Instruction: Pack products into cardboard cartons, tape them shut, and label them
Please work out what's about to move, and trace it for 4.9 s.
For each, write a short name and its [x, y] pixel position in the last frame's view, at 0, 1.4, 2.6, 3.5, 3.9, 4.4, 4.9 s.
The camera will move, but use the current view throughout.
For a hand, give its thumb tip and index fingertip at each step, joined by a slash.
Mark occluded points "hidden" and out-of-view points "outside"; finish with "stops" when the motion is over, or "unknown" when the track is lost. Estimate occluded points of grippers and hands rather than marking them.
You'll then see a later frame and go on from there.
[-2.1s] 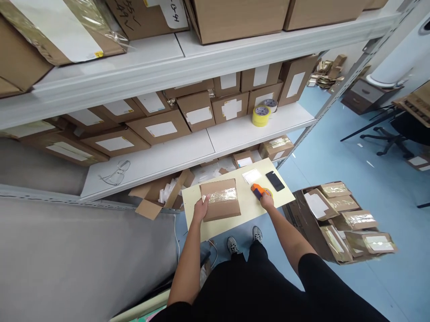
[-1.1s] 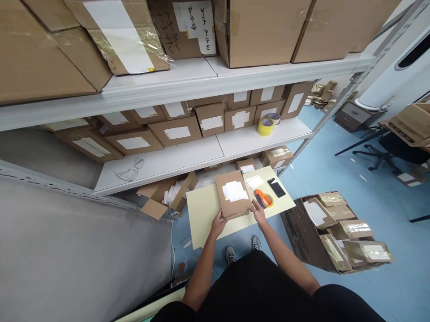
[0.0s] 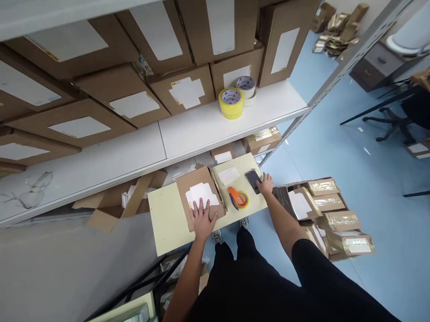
white adhesive label: hidden hidden hidden [227, 196] [254, 175] [254, 182] [256, 183]
folded strip of white labels: [229, 175] [228, 177] [231, 190] [221, 187] [230, 183] [230, 197] [232, 196]
left hand: [216, 212]/[209, 199] [212, 208]/[208, 199] [239, 193]/[237, 189] [229, 179]/[230, 180] [239, 187]/[238, 180] [241, 193]/[236, 191] [242, 192]/[235, 192]
right hand: [257, 181]/[264, 173] [236, 176]/[240, 182] [246, 186]/[246, 172] [233, 205]/[229, 190] [256, 179]/[252, 180] [257, 182]/[256, 180] [261, 181]/[259, 178]

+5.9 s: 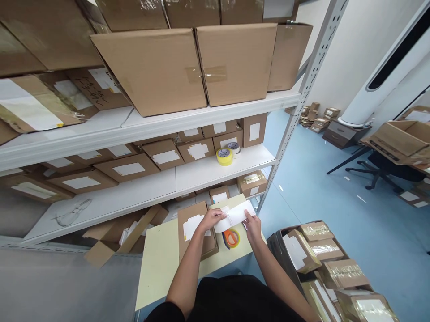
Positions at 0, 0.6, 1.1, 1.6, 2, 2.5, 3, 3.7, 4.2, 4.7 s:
white adhesive label: [241, 212] [238, 223] [244, 220] [237, 227] [202, 226] [198, 223] [209, 228] [197, 237] [164, 234] [155, 239]
folded strip of white labels: [222, 221] [216, 224] [222, 218] [226, 212] [223, 215] stops
translucent label backing paper: hidden hidden hidden hidden hidden hidden hidden [203, 234] [181, 236] [137, 237]
left hand: [228, 215]/[226, 220] [226, 222]/[223, 225] [224, 210]/[224, 213] [222, 213]/[224, 212] [206, 232]/[207, 229] [201, 228]/[201, 225] [211, 231]/[207, 225] [199, 235]/[203, 238] [153, 238]/[159, 240] unknown
right hand: [245, 210]/[245, 209] [243, 214]/[243, 217] [250, 217]/[250, 215] [242, 228]/[243, 214] [217, 226]/[218, 222] [214, 230]/[215, 232] [215, 231]/[215, 233] [202, 233]/[206, 235] [186, 230]/[193, 234] [130, 242]/[138, 238]

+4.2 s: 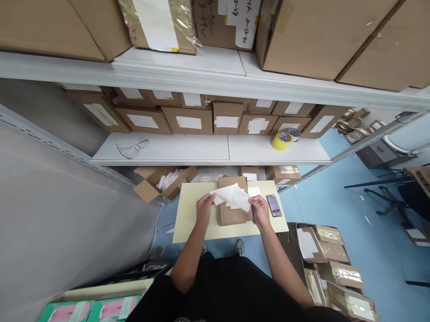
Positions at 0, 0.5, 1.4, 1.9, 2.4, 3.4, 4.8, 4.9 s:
taped brown cardboard carton: [234, 200] [234, 200] [234, 200] [234, 200] [234, 200] [231, 201] [276, 221] [299, 238]
white adhesive label: [224, 194] [214, 196] [196, 199] [225, 206] [229, 209] [225, 212] hidden hidden
translucent label backing paper: [241, 201] [190, 187] hidden hidden hidden hidden hidden hidden
right hand: [249, 198]/[252, 203] [185, 190]/[190, 188] [202, 207]/[205, 206] [230, 211]/[232, 212] [235, 213]/[235, 210] [239, 216]/[241, 217] [280, 251]/[284, 246] [301, 269]/[302, 264]

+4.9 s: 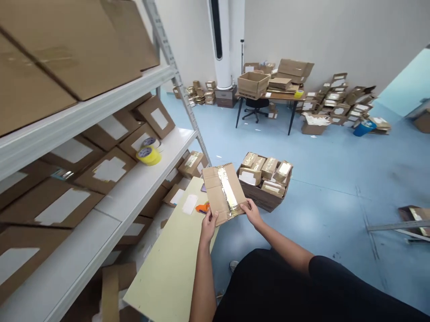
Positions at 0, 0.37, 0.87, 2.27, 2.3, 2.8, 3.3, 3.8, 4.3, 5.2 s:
taped brown cardboard carton: [224, 192] [280, 169] [320, 171] hidden hidden hidden hidden hidden hidden hidden
orange and blue tape dispenser: [203, 208] [203, 208] [203, 208] [203, 208] [203, 208] [203, 208] [205, 208] [207, 208] [176, 217] [136, 272]
left hand: [217, 211]/[216, 205] [273, 178]/[269, 175] [315, 168]/[306, 166] [204, 207]/[201, 203] [200, 210]/[197, 206] [180, 225]/[175, 222] [193, 227]/[192, 226] [193, 232]/[196, 231] [162, 256]/[166, 251] [110, 287]/[126, 276]
right hand: [241, 204]/[241, 199] [293, 183]/[292, 182] [333, 181]/[333, 180] [226, 190]/[224, 185] [222, 192]/[220, 187] [199, 205]/[197, 198] unknown

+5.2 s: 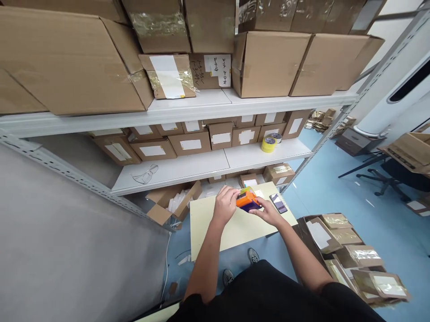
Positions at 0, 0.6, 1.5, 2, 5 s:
orange and blue tape dispenser: [247, 199] [260, 178] [251, 156] [256, 156] [256, 156]
left hand: [236, 192]/[241, 195] [262, 187]/[249, 171] [246, 187]/[239, 179] [226, 216]/[217, 212] outside
right hand: [249, 211]/[249, 204] [263, 184]/[262, 182] [254, 158]/[253, 152] [238, 194]/[232, 186] unknown

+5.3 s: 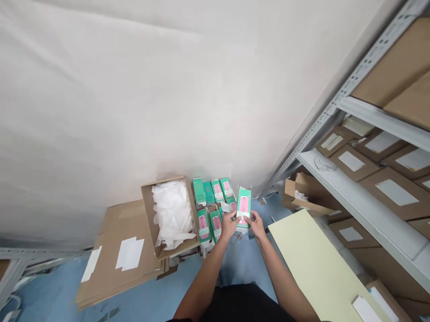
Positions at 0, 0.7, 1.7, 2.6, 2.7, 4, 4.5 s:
green and pink product box: [244, 207] [335, 253] [334, 244] [321, 258] [323, 257] [319, 247] [315, 243]
right hand: [244, 216]/[246, 211] [341, 264]/[338, 260] [335, 253]/[340, 249] [322, 264]/[326, 270] [322, 264]/[327, 267] unknown

